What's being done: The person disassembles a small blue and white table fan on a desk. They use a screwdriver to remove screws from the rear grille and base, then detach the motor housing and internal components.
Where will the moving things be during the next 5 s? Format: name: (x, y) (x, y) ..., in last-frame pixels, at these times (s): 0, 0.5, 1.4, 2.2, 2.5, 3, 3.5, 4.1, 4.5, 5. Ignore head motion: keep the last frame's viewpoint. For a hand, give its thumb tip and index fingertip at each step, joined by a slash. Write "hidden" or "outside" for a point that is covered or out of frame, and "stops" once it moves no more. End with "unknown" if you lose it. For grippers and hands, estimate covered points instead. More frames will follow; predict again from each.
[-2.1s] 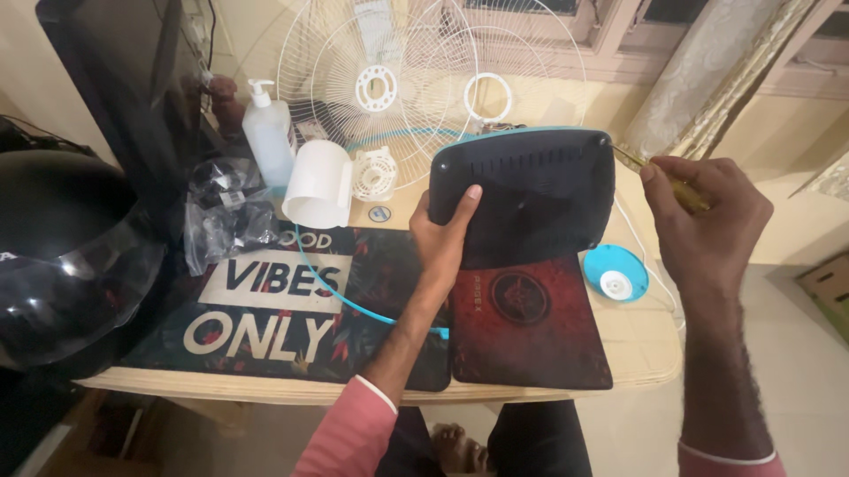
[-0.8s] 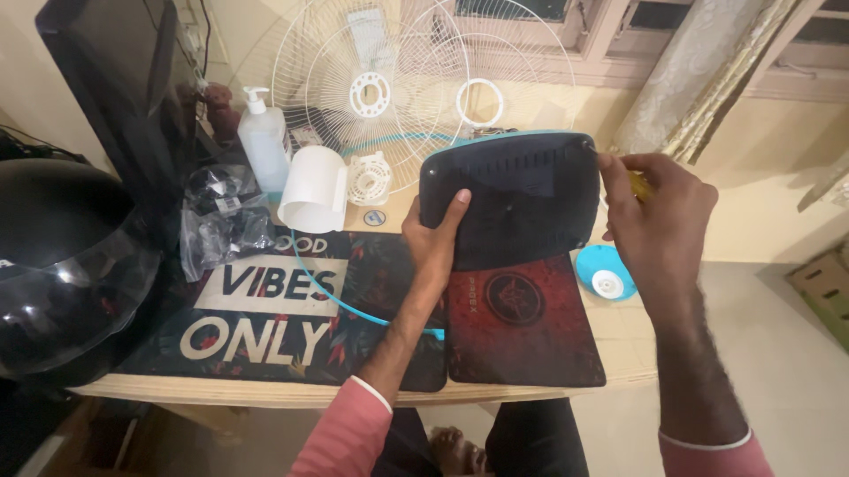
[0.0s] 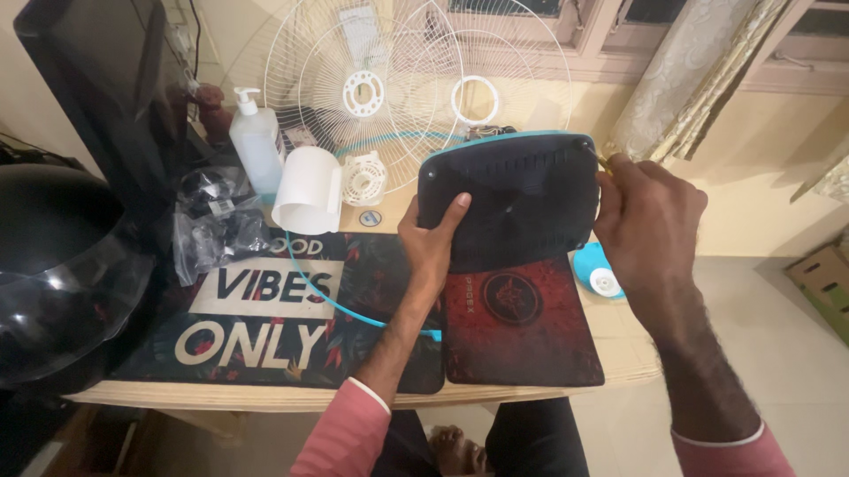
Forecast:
right hand: (604, 175)/(609, 169) (612, 186)/(604, 165) (600, 170)/(609, 176) (614, 201)/(604, 186) (609, 170)/(612, 157) (606, 161)/(612, 163) (620, 177)/(593, 158) (603, 167)/(611, 161) (611, 171)/(601, 163) (597, 165)/(627, 136)

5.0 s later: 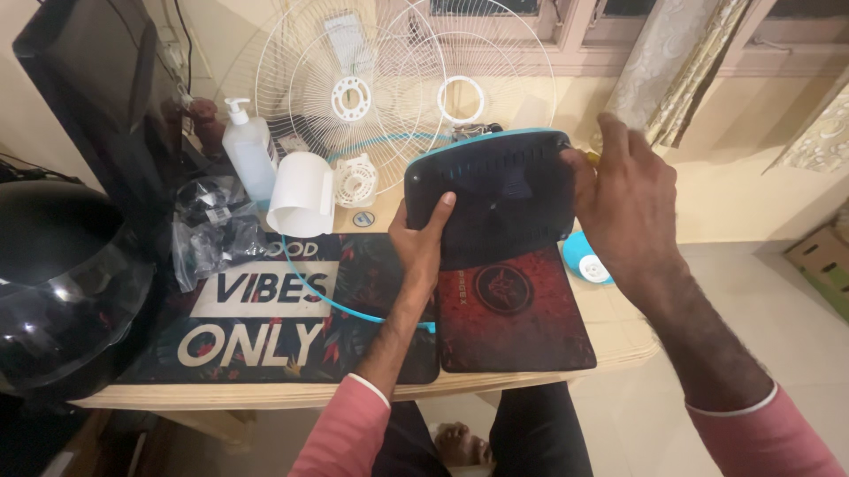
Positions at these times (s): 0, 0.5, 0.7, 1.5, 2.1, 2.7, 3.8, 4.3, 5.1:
yellow-handled screwdriver: (590, 158) (588, 155) (583, 157) hidden hidden (593, 157) (583, 162) (573, 172) (563, 166)
right hand: (572, 153)/(598, 124) (583, 157)/(586, 139) (568, 170)/(581, 138) (580, 160)/(574, 145) (589, 173)/(576, 156) (574, 160)/(599, 129) (581, 167)/(589, 159) (554, 160)/(570, 127) (552, 158)/(559, 131)

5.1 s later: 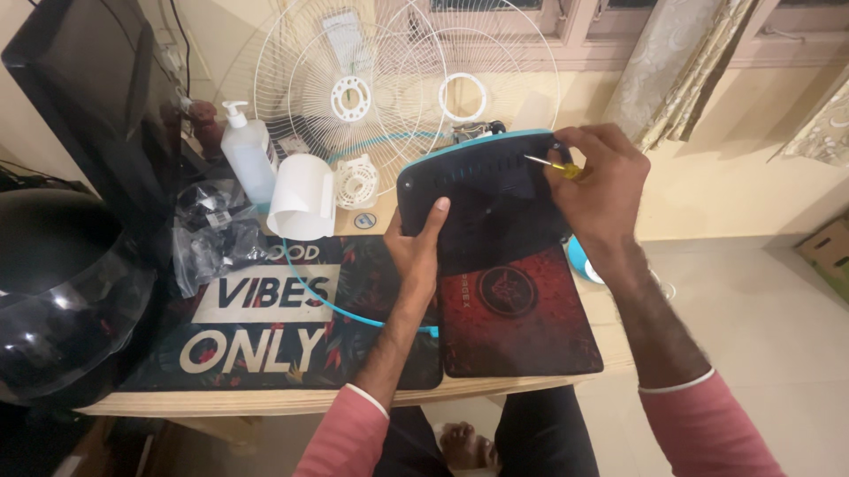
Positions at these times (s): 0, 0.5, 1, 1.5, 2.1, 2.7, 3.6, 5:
yellow-handled screwdriver: (564, 168) (578, 175) (572, 179) (610, 157) (599, 187) (597, 186) (592, 188) (571, 161)
right hand: (552, 160)/(558, 133) (556, 150)/(565, 136) (558, 146)/(563, 136) (592, 160)/(596, 146) (581, 177)/(598, 171) (579, 176)/(596, 172) (572, 170)/(576, 155) (544, 147)/(559, 131)

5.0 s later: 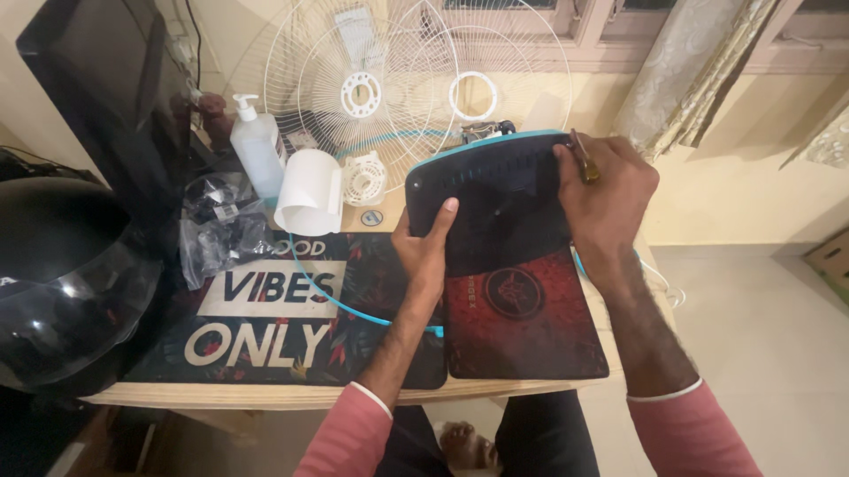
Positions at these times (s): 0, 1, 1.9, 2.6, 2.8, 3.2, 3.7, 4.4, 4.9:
black and blue fan base: (492, 203) (493, 205) (494, 205) (496, 204) (496, 203) (499, 206) (507, 194) (507, 201) (506, 203)
yellow-handled screwdriver: (585, 160) (601, 160) (642, 287) (637, 294) (637, 292) (617, 222) (465, 222) (445, 229) (438, 224)
black rubber foot with screw: (565, 144) (559, 155) (602, 299) (608, 298) (607, 307) stops
right hand: (558, 146)/(574, 130) (549, 165)/(568, 152) (603, 303)/(605, 299) (610, 307)/(617, 299) (608, 306)/(618, 295) (580, 221)/(598, 211) (459, 223)/(458, 199) (432, 227)/(434, 206) (421, 211)/(438, 208)

